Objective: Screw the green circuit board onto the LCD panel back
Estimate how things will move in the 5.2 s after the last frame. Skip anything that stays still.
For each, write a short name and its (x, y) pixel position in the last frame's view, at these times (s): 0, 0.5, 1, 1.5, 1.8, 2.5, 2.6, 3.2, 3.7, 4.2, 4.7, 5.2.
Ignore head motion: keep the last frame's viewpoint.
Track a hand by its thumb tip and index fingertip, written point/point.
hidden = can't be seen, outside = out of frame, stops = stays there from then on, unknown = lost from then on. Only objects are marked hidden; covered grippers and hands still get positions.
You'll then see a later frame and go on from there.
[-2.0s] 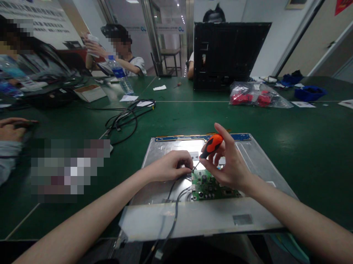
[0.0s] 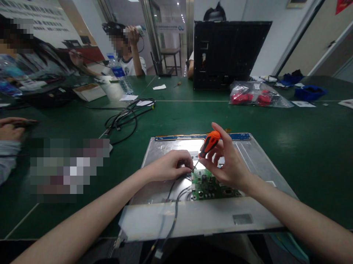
left hand: (191, 171)/(190, 171) (191, 171)/(191, 172) (193, 171)/(192, 173) (193, 171)/(191, 173) (193, 171)/(191, 173) (192, 171)/(190, 174) (192, 172)/(191, 174) (190, 169)/(191, 169) (190, 160)/(192, 163) (183, 156)/(186, 159) (187, 193)/(193, 198) (186, 194)/(194, 198)
right hand: (201, 160)/(210, 123) (204, 160)/(213, 122) (201, 159)/(211, 122) (205, 159)/(215, 122) (202, 161)/(213, 123) (200, 160)/(214, 124) (201, 160)/(215, 124) (202, 159)/(222, 121) (203, 159)/(220, 122) (203, 159)/(218, 124) (202, 160)/(215, 125) (202, 161)/(213, 127)

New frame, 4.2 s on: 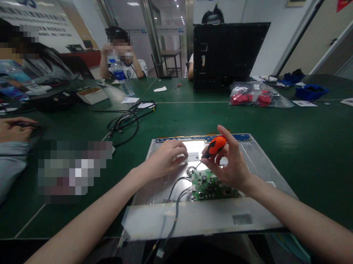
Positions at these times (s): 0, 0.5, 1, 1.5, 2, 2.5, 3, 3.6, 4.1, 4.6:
orange and black screwdriver: (212, 149) (210, 151) (210, 151) (212, 151) (220, 159) (218, 172) (210, 171) (208, 171) (207, 174) (207, 175)
left hand: (183, 157)/(186, 160) (187, 194)/(193, 199) (187, 195)/(195, 199) (188, 197)/(198, 202) (191, 197)/(198, 201) (193, 197)/(197, 198) (193, 196)/(196, 200) (192, 197)/(196, 200) (188, 196)/(196, 199) (189, 196)/(196, 200)
right hand: (202, 161)/(217, 126) (202, 161)/(213, 127) (201, 162)/(212, 129) (203, 162)/(214, 129) (207, 170)/(225, 134) (207, 186)/(224, 145) (201, 187)/(212, 149) (199, 188)/(209, 150) (198, 193)/(211, 152) (204, 190)/(209, 154)

